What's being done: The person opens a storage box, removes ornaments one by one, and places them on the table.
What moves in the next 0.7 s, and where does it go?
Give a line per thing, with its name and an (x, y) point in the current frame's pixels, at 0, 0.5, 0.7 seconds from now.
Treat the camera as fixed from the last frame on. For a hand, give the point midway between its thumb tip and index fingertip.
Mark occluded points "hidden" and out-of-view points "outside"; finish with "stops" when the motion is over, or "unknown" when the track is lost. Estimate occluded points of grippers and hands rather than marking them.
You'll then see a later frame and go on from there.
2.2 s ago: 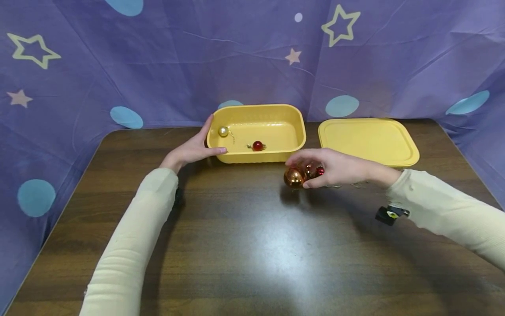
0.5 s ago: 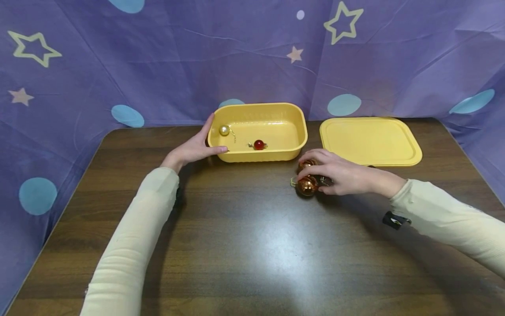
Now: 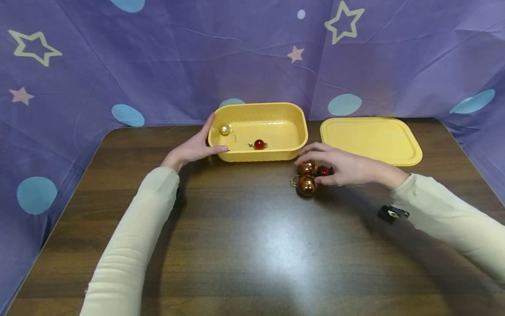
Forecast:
right hand: (300, 172) (287, 155) (281, 146)

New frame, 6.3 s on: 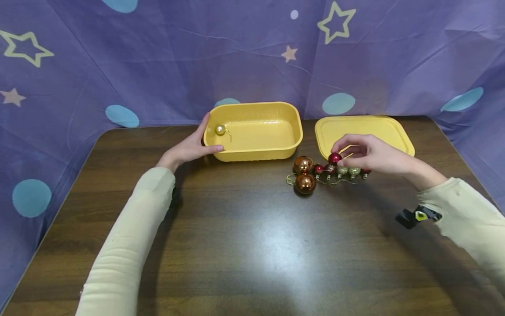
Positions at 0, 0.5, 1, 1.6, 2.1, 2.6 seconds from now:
small shiny red ornament: (335, 159) (328, 171) (321, 175) (320, 181) stops
right hand: (330, 158) (323, 172) (317, 176) (315, 181) (312, 163) (280, 143)

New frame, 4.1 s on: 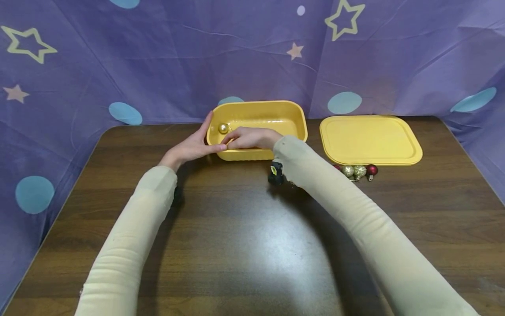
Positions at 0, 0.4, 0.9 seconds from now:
right hand: (216, 148) (220, 147) (226, 140)

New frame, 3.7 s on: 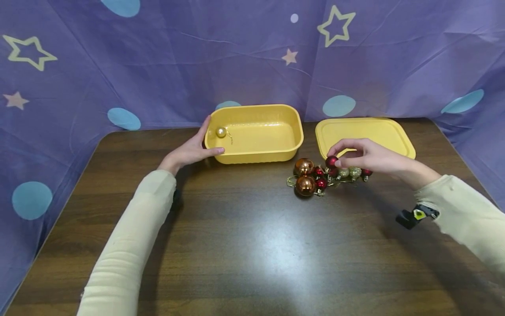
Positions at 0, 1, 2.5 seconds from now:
small matte red ornament: (331, 162) (334, 180) (333, 183)
right hand: (327, 159) (328, 180) (278, 139)

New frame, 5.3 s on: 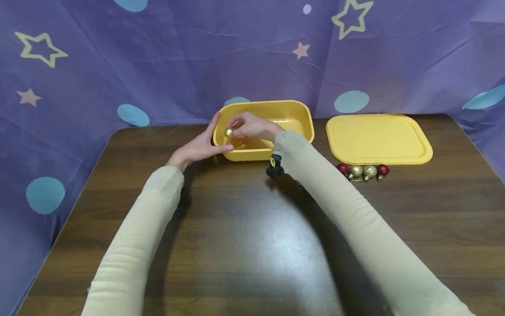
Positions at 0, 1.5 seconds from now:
small gold ball ornament: (229, 133) (300, 123)
right hand: (223, 134) (296, 124)

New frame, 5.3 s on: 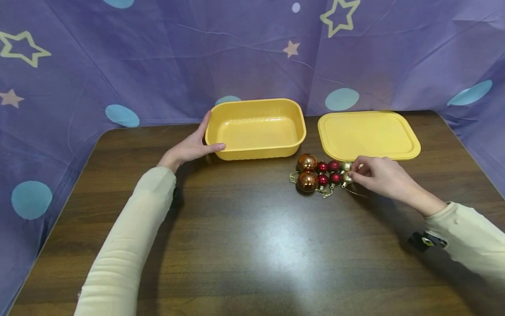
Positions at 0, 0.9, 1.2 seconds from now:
right hand: (345, 175) (355, 171) (360, 168)

